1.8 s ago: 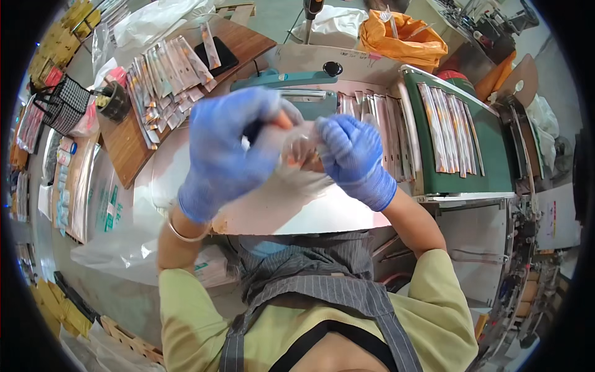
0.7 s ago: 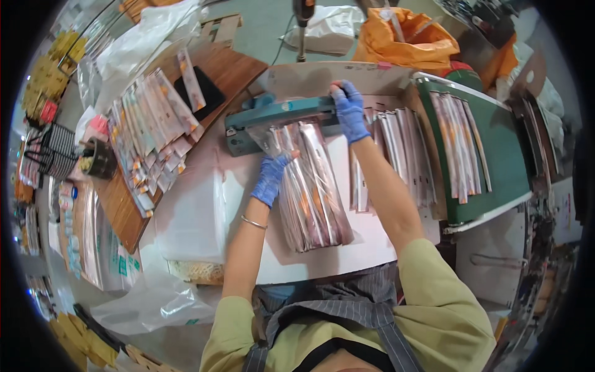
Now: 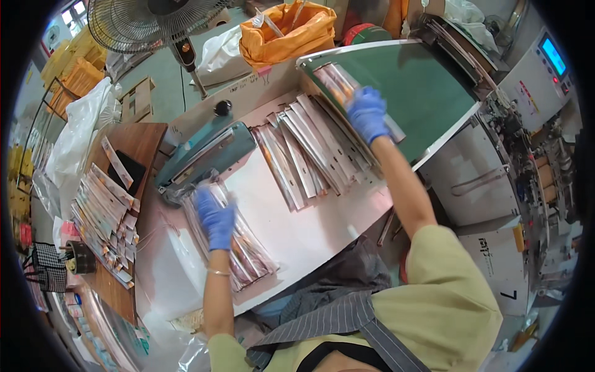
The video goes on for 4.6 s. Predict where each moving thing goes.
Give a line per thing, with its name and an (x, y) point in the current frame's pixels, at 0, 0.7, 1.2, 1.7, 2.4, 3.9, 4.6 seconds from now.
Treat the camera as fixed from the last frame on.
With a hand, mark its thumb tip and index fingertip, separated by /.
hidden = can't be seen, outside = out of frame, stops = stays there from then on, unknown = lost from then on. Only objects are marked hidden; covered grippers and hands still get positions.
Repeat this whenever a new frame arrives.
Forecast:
clear bag filled with wrapped chopsticks: (232, 237) (214, 232) stops
bundle of paper-wrapped chopsticks: (311, 151) (302, 161) (286, 203) (277, 199) (277, 302) (276, 305) (280, 282)
small clear plastic bag: hidden hidden hidden hidden (171, 278) (169, 273) (216, 233)
left hand: (232, 194)/(212, 184) (288, 141)/(259, 137) (266, 173)/(268, 167) (297, 241)/(243, 173) (182, 290)/(178, 290) (189, 281)/(179, 273) (240, 277)/(239, 257)
right hand: (348, 100)/(360, 85) (322, 120)/(334, 112) (277, 161)/(268, 162) (304, 242)/(269, 166) (227, 279)/(228, 282) (216, 281)/(224, 283) (238, 247)/(231, 248)

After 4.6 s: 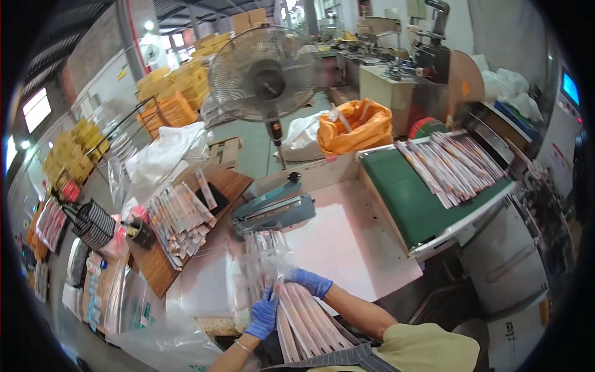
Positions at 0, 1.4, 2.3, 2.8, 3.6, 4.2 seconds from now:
bundle of paper-wrapped chopsticks: (302, 316) (316, 232) (300, 245) (282, 257) (308, 307) (110, 351)
small clear plastic bag: (270, 260) (316, 229) (298, 243) (281, 255) (306, 303) (105, 346)
teal heat sealer with lever arm: (270, 201) (270, 201) (257, 199) (260, 208) (269, 210) (269, 210)
large clear plastic sack with green print: (167, 346) (167, 346) (167, 346) (167, 346) (167, 346) (205, 371)
left hand: (273, 301)/(279, 283) (283, 202)/(287, 205) (275, 226)/(280, 226) (264, 235)/(272, 235) (298, 324)/(286, 306) (141, 367)/(133, 356)
right hand: (282, 276)/(276, 277) (337, 198)/(339, 182) (275, 165)/(274, 160) (290, 186)/(289, 184) (325, 321)/(323, 314) (143, 370)/(123, 348)

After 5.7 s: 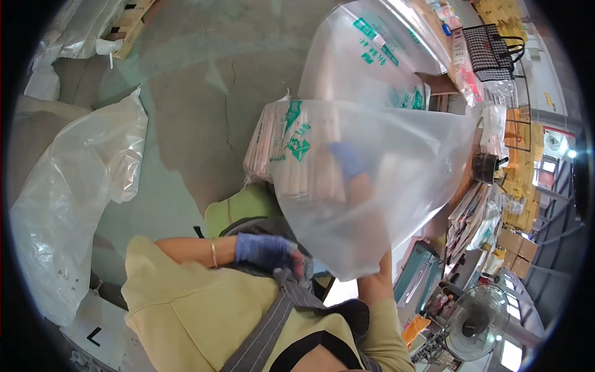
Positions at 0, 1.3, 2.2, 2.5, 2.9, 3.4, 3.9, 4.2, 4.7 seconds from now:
bundle of paper-wrapped chopsticks: (373, 326) (373, 326) (373, 326) (360, 309) (357, 308) (315, 297) (369, 316) (383, 335) (336, 306)
large clear plastic sack with green print: (363, 172) (370, 176) (428, 269) stops
left hand: (304, 252)/(308, 261) (408, 73)/(424, 75) (444, 149)/(476, 142) (378, 300)/(390, 300) (367, 307)/(380, 292) (322, 314)/(327, 299) (367, 310)/(387, 298) (368, 339)/(413, 325) (375, 300)/(367, 297)
right hand: (329, 153)/(330, 148) (382, 219)/(366, 201) (419, 253)/(442, 254) (372, 326)/(365, 335) (369, 319)/(358, 328) (318, 312)/(317, 305) (358, 328)/(379, 328) (374, 353)/(398, 351) (379, 305)/(381, 293)

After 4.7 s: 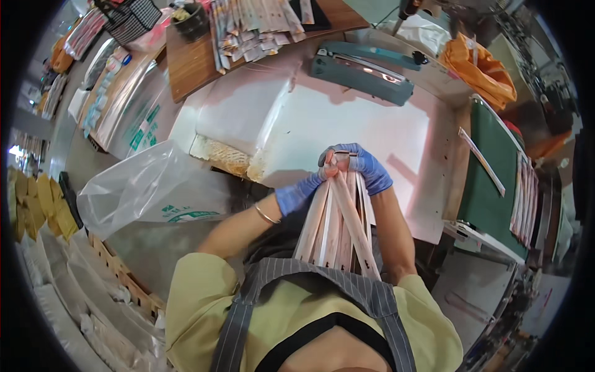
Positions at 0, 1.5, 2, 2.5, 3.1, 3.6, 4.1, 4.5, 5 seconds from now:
bundle of paper-wrapped chopsticks: (337, 221) (316, 220) (315, 220) (333, 220) (335, 211) (345, 202) (386, 128) (395, 134) (369, 124)
small clear plastic bag: (246, 107) (253, 114) (259, 112) (301, 114) (344, 142) (355, 183) (391, 125) (399, 130) (370, 120)
left hand: (336, 170)/(348, 168) (271, 138)/(267, 142) (285, 159)/(278, 156) (284, 120)/(286, 98) (319, 182)/(341, 175) (321, 192)/(337, 182) (348, 62)/(344, 60) (398, 157)/(398, 123) (360, 84)/(362, 87)
right hand: (345, 164)/(331, 157) (302, 157)/(297, 162) (300, 156)/(296, 161) (340, 158)/(331, 161) (348, 176)/(358, 164) (372, 221)/(375, 203) (451, 116)/(451, 118) (419, 104)/(423, 101) (415, 54)/(413, 52)

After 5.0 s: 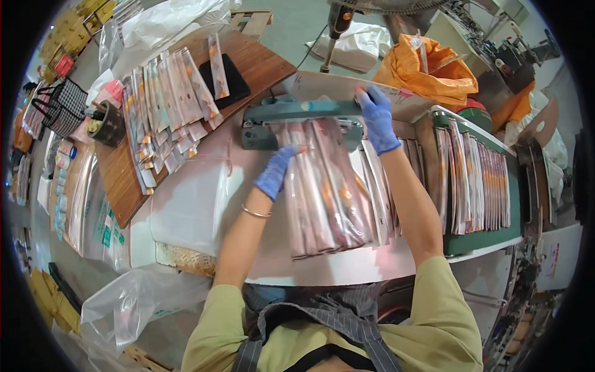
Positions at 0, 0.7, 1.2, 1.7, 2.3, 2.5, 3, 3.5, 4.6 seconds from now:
bundle of paper-wrapped chopsticks: (324, 186) (298, 188) (263, 224) stops
bundle of paper-wrapped chopsticks: (465, 179) (465, 179) (465, 179) (465, 179) (465, 179) (465, 179) (404, 180) (376, 196) (348, 310)
small clear plastic bag: (324, 183) (297, 185) (263, 222) (263, 227) stops
small clear plastic bag: (191, 200) (195, 203) (195, 200) (209, 199) (234, 191) (252, 192) (269, 191) stops
left hand: (302, 147)/(306, 144) (191, 221)/(189, 218) (219, 210)/(217, 208) (225, 204)/(226, 206) (210, 201)/(204, 187) (241, 213)/(237, 196) (388, 200)/(357, 178) (391, 173)/(357, 159) (339, 254)/(354, 245)
right hand: (358, 91)/(355, 88) (343, 121)/(347, 111) (242, 233)/(245, 220) (244, 213)/(244, 204) (278, 205)/(284, 199) (335, 187)/(353, 174) (417, 162)/(426, 156) (387, 165)/(380, 164) (355, 249)/(334, 236)

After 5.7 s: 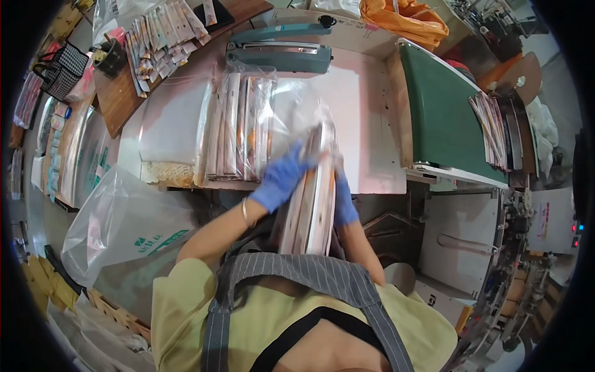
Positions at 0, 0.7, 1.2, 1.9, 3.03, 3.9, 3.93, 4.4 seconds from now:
bundle of paper-wrapped chopsticks: (240, 127) (240, 127) (240, 127) (240, 127) (240, 127) (250, 185) (227, 186) hidden
bundle of paper-wrapped chopsticks: (311, 191) (294, 115) (293, 115) (347, 97) (275, 113) (259, 163) (241, 149) (32, 221)
small clear plastic bag: (240, 127) (240, 127) (240, 127) (240, 127) (240, 127) (251, 185) (227, 185) hidden
small clear plastic bag: (299, 116) (297, 91) (295, 86) (354, 94) (274, 102) (247, 156) (225, 144) (26, 224)
teal heat sealer with lever arm: (279, 42) (279, 42) (279, 42) (279, 42) (275, 32) (229, 56) stops
large clear plastic sack with green print: (121, 223) (121, 223) (121, 223) (121, 223) (121, 223) (121, 223) (121, 223) (156, 208)
single paper-wrapped chopstick packet: hidden (359, 187) (321, 150) hidden hidden hidden hidden hidden
left hand: (300, 159)/(326, 151) (284, 102)/(297, 94) (269, 107)/(266, 100) (303, 56)/(309, 57) (267, 78)/(259, 76) (246, 182)/(220, 165) (226, 178)/(197, 158) (93, 244)/(88, 239)
right hand: (337, 161)/(320, 156) (357, 211)/(355, 201) (318, 107)/(327, 109) (420, 110)/(423, 100) (327, 31)/(324, 29) (270, 199)/(272, 187) (253, 194)/(257, 178) (60, 254)/(36, 210)

